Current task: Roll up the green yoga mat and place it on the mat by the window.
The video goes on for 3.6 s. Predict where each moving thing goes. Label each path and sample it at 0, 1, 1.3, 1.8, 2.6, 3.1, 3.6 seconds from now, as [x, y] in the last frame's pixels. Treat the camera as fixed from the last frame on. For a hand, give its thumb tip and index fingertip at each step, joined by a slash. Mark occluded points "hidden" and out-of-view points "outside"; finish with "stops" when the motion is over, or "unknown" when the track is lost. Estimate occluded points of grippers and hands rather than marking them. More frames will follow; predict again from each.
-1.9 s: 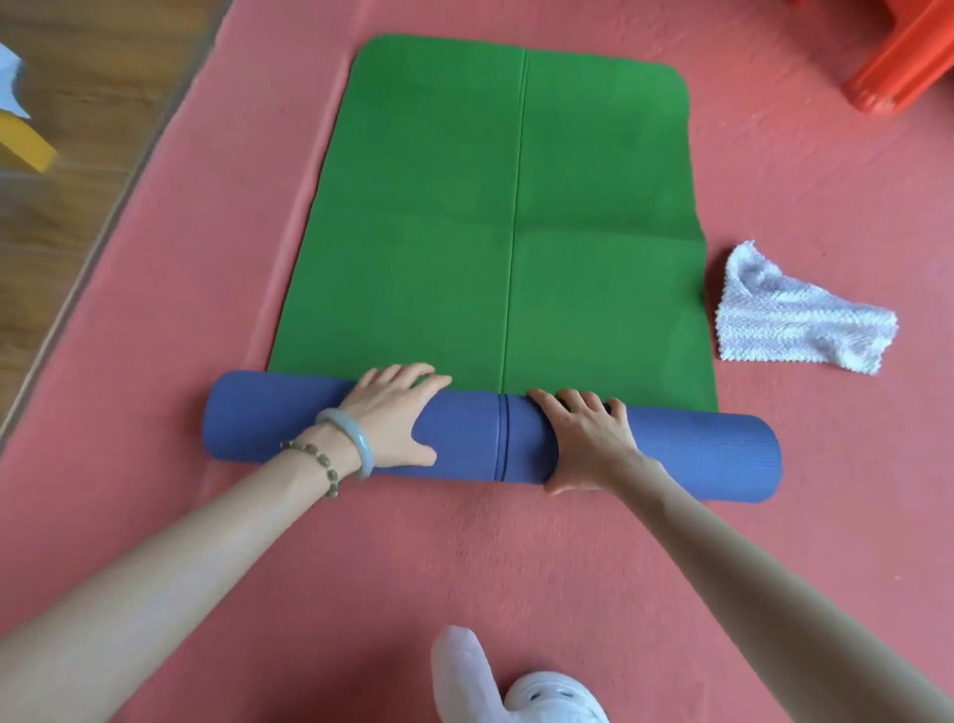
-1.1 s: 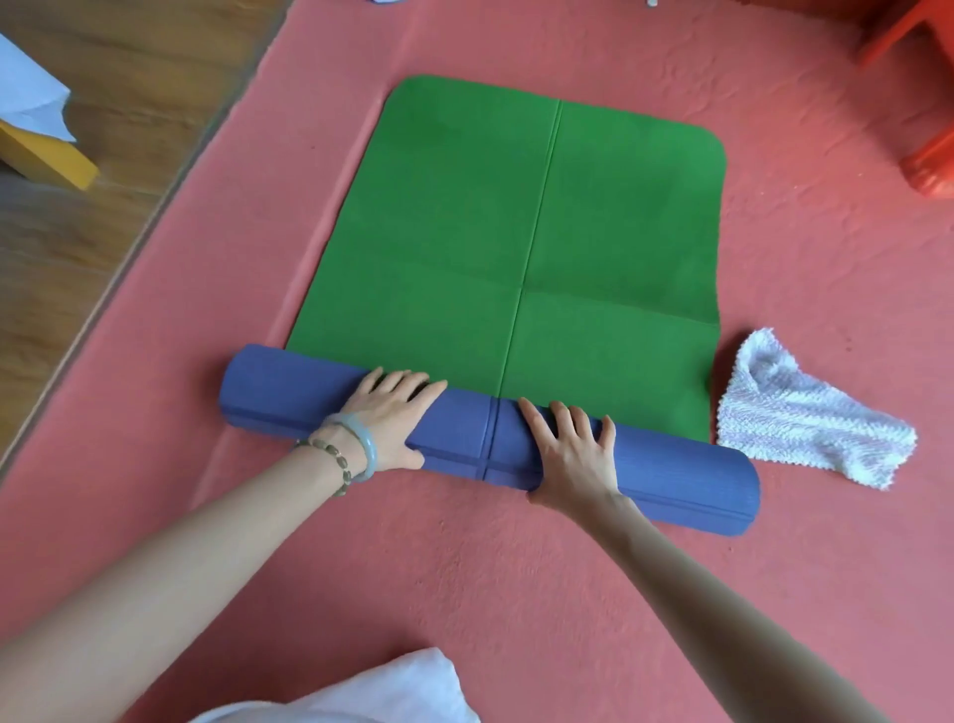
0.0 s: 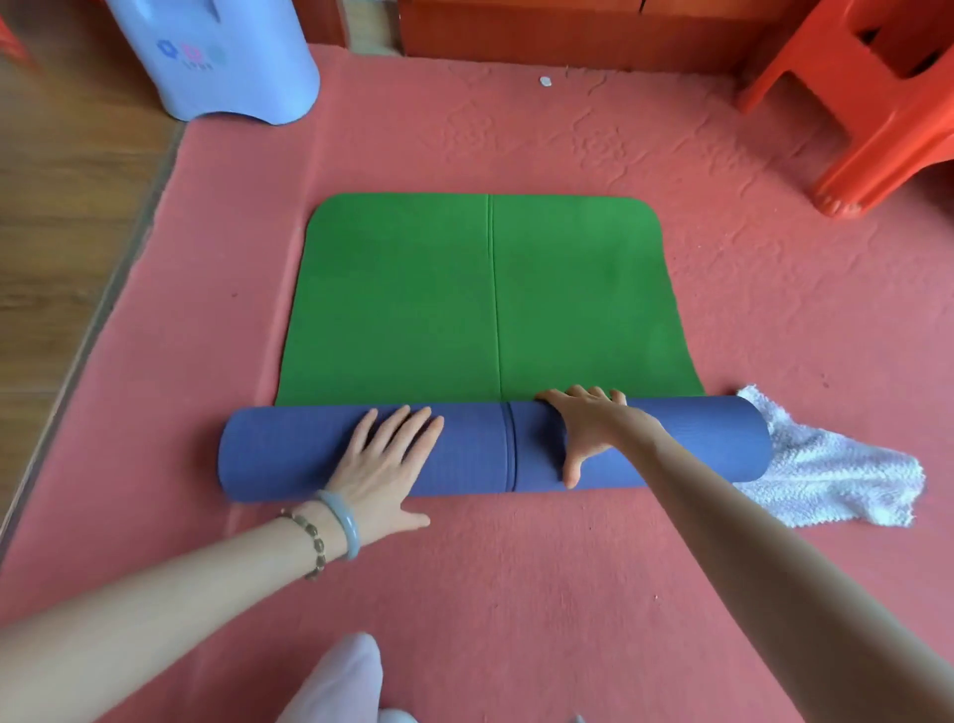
green and blue yoga mat: [495, 373] [466, 297] [467, 277] [478, 251] [487, 209] [489, 191] [482, 165]
left hand: [420, 540]/[427, 425] [428, 384]/[448, 291] [428, 329]/[448, 272] [447, 307]/[454, 227] [436, 279]/[448, 192] [461, 214]/[471, 148] [494, 185]/[490, 148]
right hand: [568, 488]/[539, 394] [535, 364]/[515, 280] [544, 352]/[539, 265] [525, 290]/[518, 221] [512, 231]/[498, 162] [532, 222]/[513, 154] [538, 196]/[543, 188]

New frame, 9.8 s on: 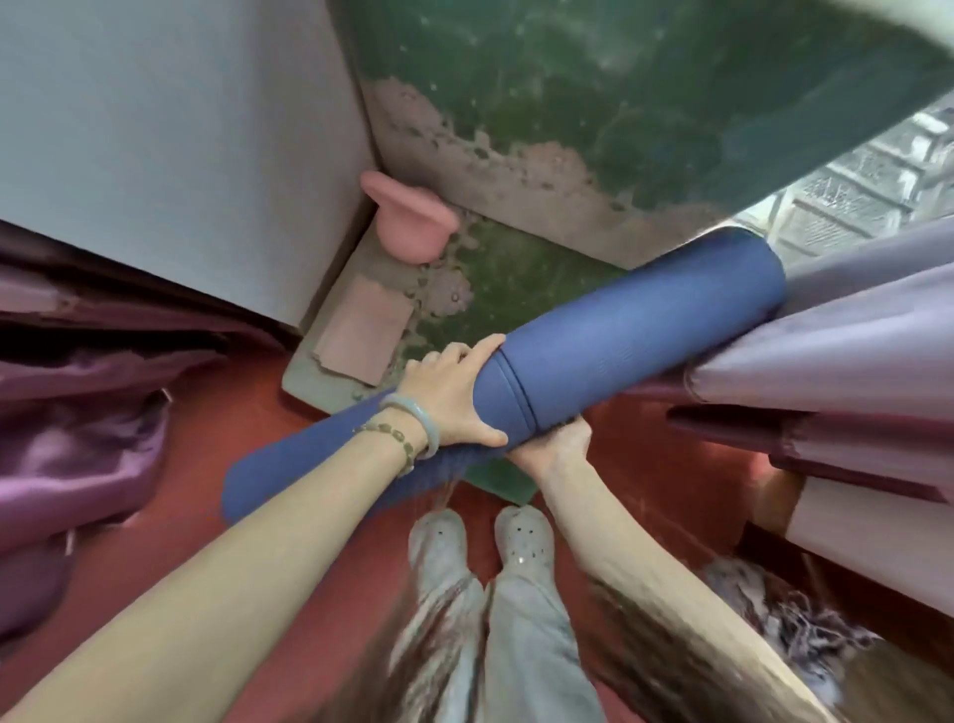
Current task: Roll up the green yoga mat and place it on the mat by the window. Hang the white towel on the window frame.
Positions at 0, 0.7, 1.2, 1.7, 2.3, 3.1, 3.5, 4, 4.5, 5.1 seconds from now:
left hand: [506, 437]/[501, 334] [514, 408]/[500, 339] [474, 446]/[471, 381] [436, 421]/[360, 337] unknown
right hand: [562, 395]/[524, 379] [562, 395]/[577, 388] [535, 429]/[518, 370] [563, 387]/[540, 281] unknown

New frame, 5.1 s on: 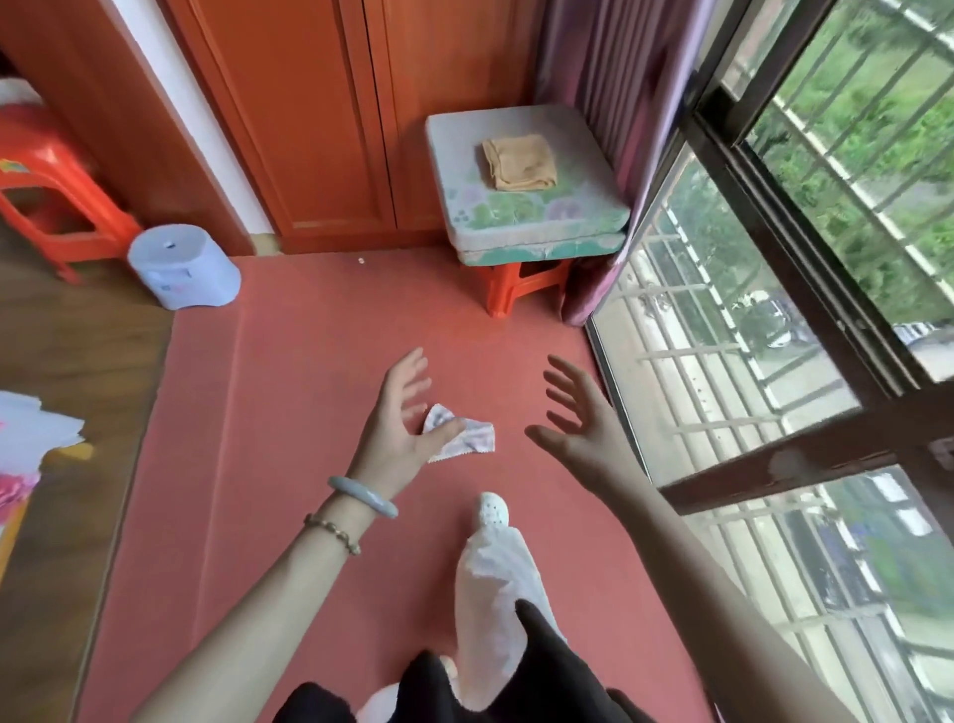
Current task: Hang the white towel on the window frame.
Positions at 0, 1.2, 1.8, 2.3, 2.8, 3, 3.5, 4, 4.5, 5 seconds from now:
white striped towel: [461, 435] [461, 435] [454, 433] [466, 393] [504, 262] [545, 224] [697, 192] [853, 174] [913, 191] [790, 265]
left hand: [468, 422]/[427, 349] [441, 444]/[440, 436] [437, 451]/[437, 450] [429, 381]/[429, 381] [451, 239]/[450, 241] [488, 172]/[494, 175] [668, 84]/[675, 77] [843, 47]/[843, 61] [924, 72]/[931, 78] [766, 174]/[764, 183]
right hand: [527, 433]/[546, 358] [487, 436]/[487, 426] [485, 444]/[481, 441] [497, 377]/[492, 376] [567, 231]/[558, 231] [636, 193]/[620, 185] [823, 144]/[815, 130] outside outside [853, 257]/[846, 260]

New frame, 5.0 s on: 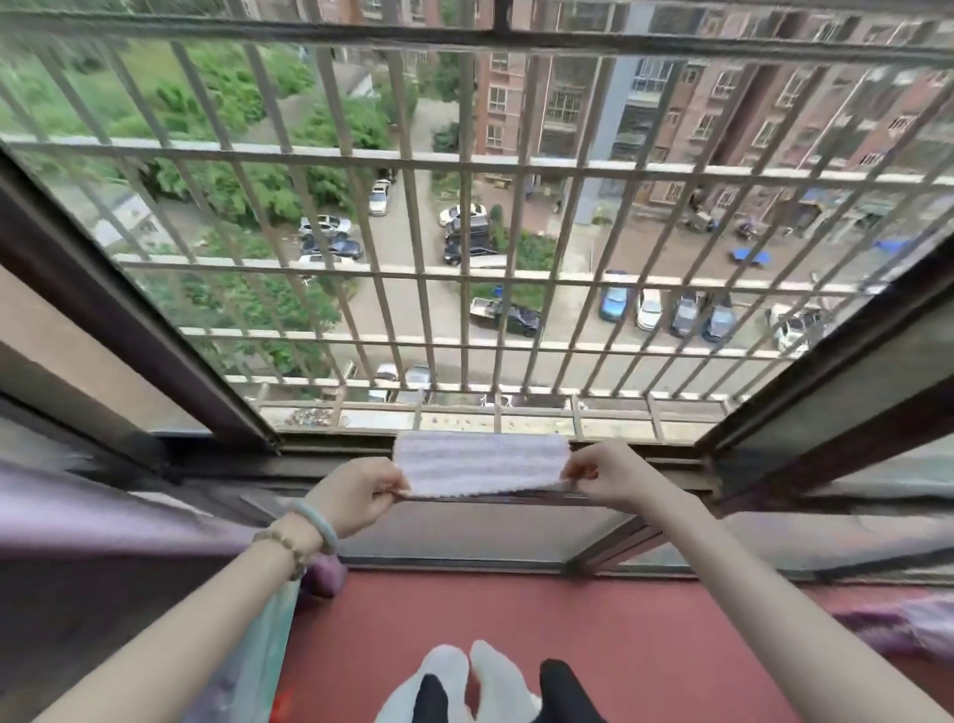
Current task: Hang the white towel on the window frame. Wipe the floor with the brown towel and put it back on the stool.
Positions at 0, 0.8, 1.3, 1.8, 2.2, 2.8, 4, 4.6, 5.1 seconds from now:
left hand: [392, 498]/[401, 500] [451, 526]/[439, 430] [465, 480]/[437, 424] [325, 574]/[280, 518] outside outside outside outside outside
right hand: [573, 484]/[568, 487] [523, 512]/[532, 434] [515, 482]/[536, 425] [452, 522]/[433, 448] outside/[116, 617] outside outside/[67, 711] outside outside

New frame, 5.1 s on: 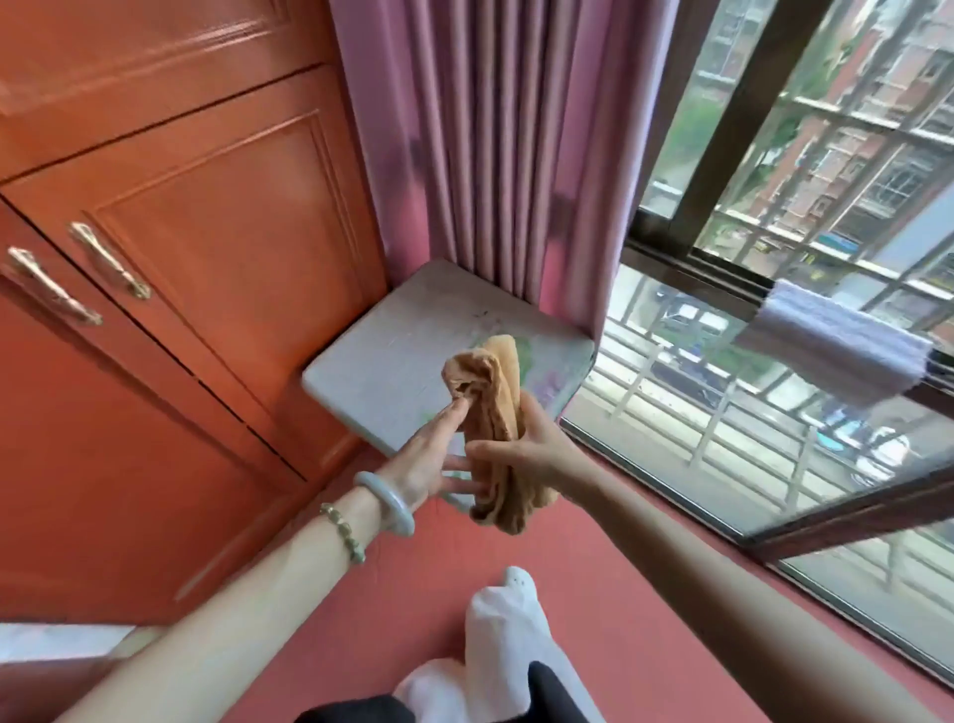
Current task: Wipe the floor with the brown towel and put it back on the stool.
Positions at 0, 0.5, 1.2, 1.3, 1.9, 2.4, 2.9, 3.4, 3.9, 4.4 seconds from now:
brown towel: [496, 432] [781, 648] outside outside hidden hidden hidden hidden outside outside
left hand: [470, 398]/[486, 392] [812, 677]/[796, 628] outside outside unknown
right hand: [473, 453]/[492, 410] [791, 670]/[790, 616] outside outside unknown

